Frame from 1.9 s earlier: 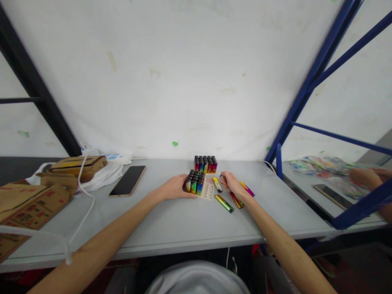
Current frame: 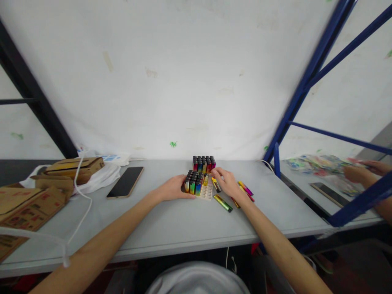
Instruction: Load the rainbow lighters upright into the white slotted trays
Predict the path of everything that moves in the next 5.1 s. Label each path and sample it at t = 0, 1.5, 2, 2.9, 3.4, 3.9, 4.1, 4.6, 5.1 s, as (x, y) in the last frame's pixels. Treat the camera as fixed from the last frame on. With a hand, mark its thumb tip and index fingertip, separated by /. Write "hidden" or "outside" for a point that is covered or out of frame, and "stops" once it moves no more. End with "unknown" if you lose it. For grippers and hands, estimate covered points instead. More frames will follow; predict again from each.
green-gold rainbow lighter: (223, 203) (225, 198) (222, 194) (219, 175) (220, 179) (221, 175) (221, 177) stops
right hand: (213, 173)/(211, 175) (222, 193)/(215, 188) (219, 187)/(214, 188) (219, 182)/(213, 174) (217, 179)/(216, 176) (215, 172)/(220, 181) (215, 175)/(222, 184) (215, 180)/(219, 188) (216, 179)/(219, 187)

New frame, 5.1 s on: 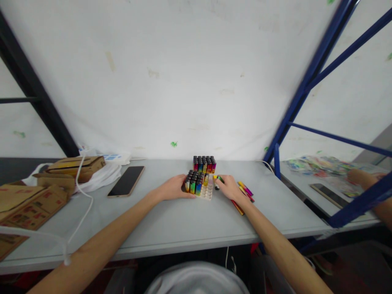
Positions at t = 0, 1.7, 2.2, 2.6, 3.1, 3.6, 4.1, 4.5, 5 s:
green-gold rainbow lighter: (220, 179) (207, 179) stops
purple-gold rainbow lighter: (246, 189) (246, 189) (243, 187) (241, 185) (234, 178) (236, 181) (237, 182) (237, 172) (235, 168)
green-yellow rainbow lighter: (238, 199) (238, 199) (238, 199) (237, 198) (226, 187) stops
red-yellow rainbow lighter: (238, 207) (238, 207) (238, 207) (234, 201) (222, 188) stops
right hand: (215, 179)/(219, 187) (205, 183)/(209, 184) (223, 171)/(224, 180) (230, 201)/(231, 188) (220, 188)/(222, 180) (235, 166)/(235, 168) (233, 178)/(236, 180) (235, 171)/(237, 172) (229, 167)/(232, 171)

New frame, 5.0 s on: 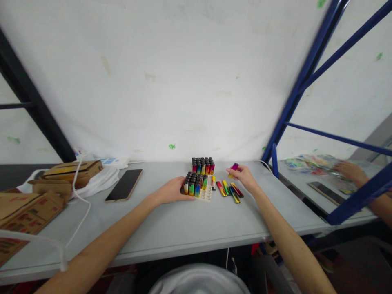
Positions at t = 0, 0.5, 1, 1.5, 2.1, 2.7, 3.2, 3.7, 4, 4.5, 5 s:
purple-gold rainbow lighter: (233, 169) (224, 166) (221, 176) (218, 178) (217, 179) (212, 181) (206, 182) (204, 185) stops
green-yellow rainbow lighter: (226, 188) (226, 188) (226, 188) (226, 188) (226, 188) (226, 188) (226, 188) (226, 188) (226, 188) (222, 187) (228, 175)
right hand: (227, 168)/(230, 172) (218, 163)/(221, 172) (215, 174)/(220, 183) (211, 177)/(218, 185) (211, 179)/(215, 185) (209, 177)/(214, 186) (202, 186)/(211, 191) (232, 171)/(232, 174) (227, 179)/(229, 180) (220, 182)/(224, 181) (225, 169)/(225, 169)

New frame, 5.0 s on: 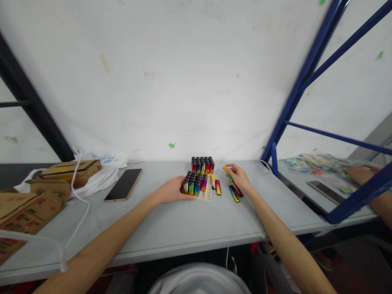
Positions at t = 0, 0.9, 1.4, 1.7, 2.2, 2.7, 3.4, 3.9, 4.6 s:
green-yellow rainbow lighter: (228, 174) (225, 174) (223, 172) (225, 172) (225, 174) (222, 174) (206, 187) (204, 188) (203, 189)
right hand: (225, 169)/(224, 168) (221, 168)/(220, 174) (217, 170)/(223, 179) (220, 171)/(225, 180) (218, 171)/(224, 181) (216, 171)/(219, 178) (206, 183)/(209, 187) (202, 188)/(207, 190) (230, 176)/(231, 178)

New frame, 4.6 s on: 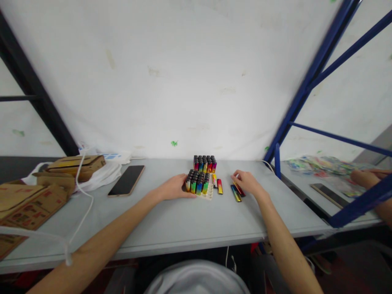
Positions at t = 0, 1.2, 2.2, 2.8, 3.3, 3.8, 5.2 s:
dark red rainbow lighter: (239, 188) (233, 169) (220, 175) (221, 175) (221, 175) (221, 176) (208, 186)
right hand: (232, 175)/(233, 178) (232, 165)/(227, 165) (217, 166)/(212, 169) (218, 171)/(224, 180) (219, 171)/(224, 180) (220, 171)/(225, 180) (205, 190)/(209, 190)

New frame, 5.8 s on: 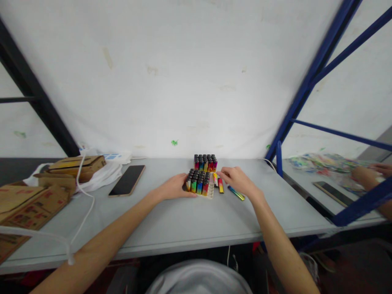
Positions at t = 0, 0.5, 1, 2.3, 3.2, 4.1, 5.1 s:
blue rainbow lighter: (236, 193) (236, 189) (224, 169) (228, 171) (218, 172) (213, 178) (211, 180)
right hand: (218, 174)/(221, 182) (234, 190)/(236, 189) (223, 173)/(223, 168) (222, 170)/(230, 177) (214, 174)/(219, 181) (212, 178)/(215, 183) (221, 187)/(215, 185)

